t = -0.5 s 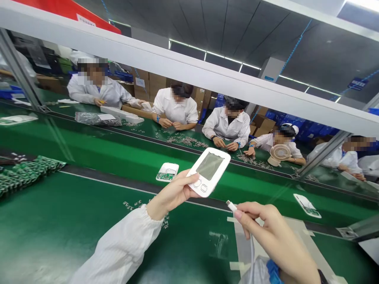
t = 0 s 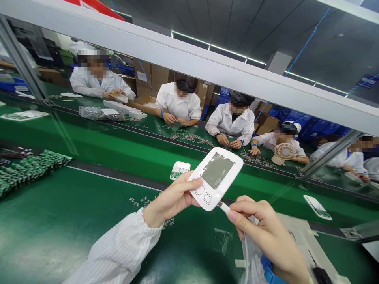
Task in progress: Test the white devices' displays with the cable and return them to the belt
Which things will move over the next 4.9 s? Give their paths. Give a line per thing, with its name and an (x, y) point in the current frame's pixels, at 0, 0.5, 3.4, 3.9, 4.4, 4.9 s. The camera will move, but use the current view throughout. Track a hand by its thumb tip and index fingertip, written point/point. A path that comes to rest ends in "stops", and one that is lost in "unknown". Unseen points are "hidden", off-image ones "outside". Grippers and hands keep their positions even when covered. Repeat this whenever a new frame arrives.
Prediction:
white display device: (180, 170) (180, 170) hidden hidden hidden (236, 217)
white USB cable: (226, 208) (230, 208) (235, 228) stops
left hand: (207, 180)/(210, 175) (209, 181)/(211, 173) (207, 195)/(213, 179) (207, 193)/(212, 181) (207, 193)/(213, 182) (210, 197)/(216, 191)
right hand: (228, 210)/(229, 231) (231, 209)/(236, 235) unknown

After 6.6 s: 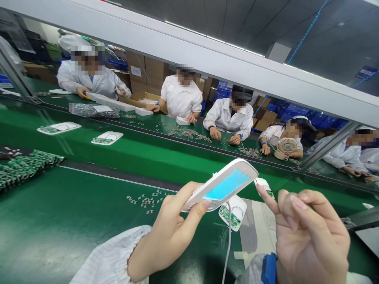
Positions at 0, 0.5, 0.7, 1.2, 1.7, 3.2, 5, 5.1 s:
white display device: (221, 185) (224, 189) (224, 190) (226, 191) (222, 185) (212, 183) (219, 178) (219, 178)
white display device: (107, 138) (107, 138) (107, 138) (107, 138) (107, 138) (107, 138) (173, 147) (171, 146)
white USB cable: (230, 225) (230, 225) (230, 225) (230, 225) (230, 225) (230, 225) hidden (239, 228)
left hand: (205, 200)/(211, 194) (206, 203)/(213, 197) (207, 204)/(213, 199) (208, 202)/(216, 199) (207, 198)/(212, 198) (207, 182)/(208, 178) (180, 154)/(177, 151) (179, 152)/(176, 150)
right hand: (293, 198)/(299, 203) (293, 196)/(297, 202) (288, 195)/(294, 199) (259, 194)/(280, 186) (237, 216)/(251, 231) (231, 207)/(232, 201) unknown

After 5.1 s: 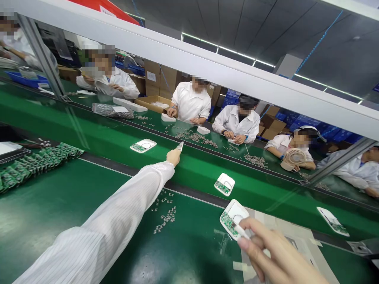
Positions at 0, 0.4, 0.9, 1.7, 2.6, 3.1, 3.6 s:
white display device: (179, 148) (199, 153) (196, 161) (203, 173) (209, 180) (208, 179) (208, 175)
white USB cable: (242, 232) (217, 184) (204, 186) (218, 202) (224, 212) (224, 212) (219, 202)
left hand: (185, 154)/(183, 152) (194, 155)/(200, 157) (195, 164)/(198, 173) (203, 181)/(212, 196) (202, 195)/(210, 215) (198, 192)/(209, 193) (199, 184)/(204, 173)
right hand: (240, 233)/(235, 232) (217, 185)/(213, 191) (208, 189)/(200, 192) (219, 202)/(211, 208) (221, 211)/(212, 214) (224, 212)/(220, 227) (220, 201)/(214, 208)

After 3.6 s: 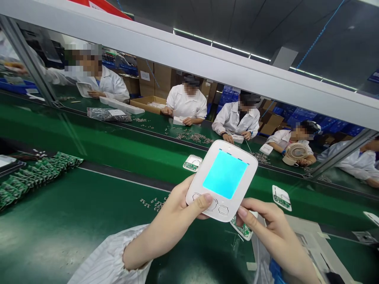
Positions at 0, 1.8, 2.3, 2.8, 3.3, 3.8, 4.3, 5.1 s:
white display device: (222, 181) (201, 175) stops
white display device: (192, 163) (219, 168) (220, 169) (222, 171) (211, 177) (214, 181) (224, 185) (224, 187)
white USB cable: (239, 210) hidden hidden (283, 236) (226, 209) (228, 212) (242, 213) (241, 215)
left hand: (216, 192)/(218, 178) (226, 176)/(220, 171) unknown

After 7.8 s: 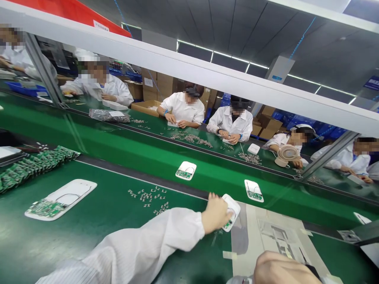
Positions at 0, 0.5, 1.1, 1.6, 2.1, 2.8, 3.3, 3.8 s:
white display device: (230, 212) (228, 210) (206, 169) (197, 166) (196, 165) (203, 173) (204, 175) (203, 173)
white USB cable: hidden hidden (217, 201) (195, 185) (198, 187) (208, 196) stops
left hand: (231, 212)/(220, 202) (228, 229)/(227, 206) (198, 169)/(207, 170) (182, 161)/(193, 165) (183, 162)/(192, 169) (183, 178)/(195, 183) (182, 180)/(194, 179) (180, 178)/(193, 168)

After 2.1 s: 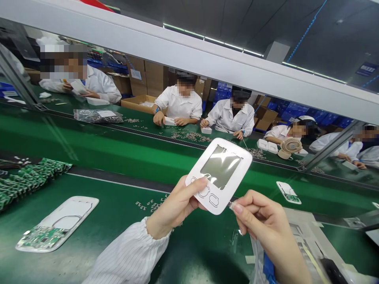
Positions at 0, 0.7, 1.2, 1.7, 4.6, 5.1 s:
white display device: (219, 175) (230, 186) (233, 189) (233, 186) (212, 184) (212, 184)
white display device: (58, 224) (58, 224) (58, 224) (58, 224) (60, 220) (126, 207)
white USB cable: (232, 206) (249, 218) (250, 224) (250, 220) hidden hidden
left hand: (210, 178)/(218, 182) (222, 203)/(233, 206) (222, 206)/(233, 202) (220, 205)/(235, 191) (63, 227)/(72, 217) unknown
right hand: (234, 203)/(235, 216) (245, 208)/(243, 221) (248, 216)/(240, 216) (250, 211)/(240, 203) unknown

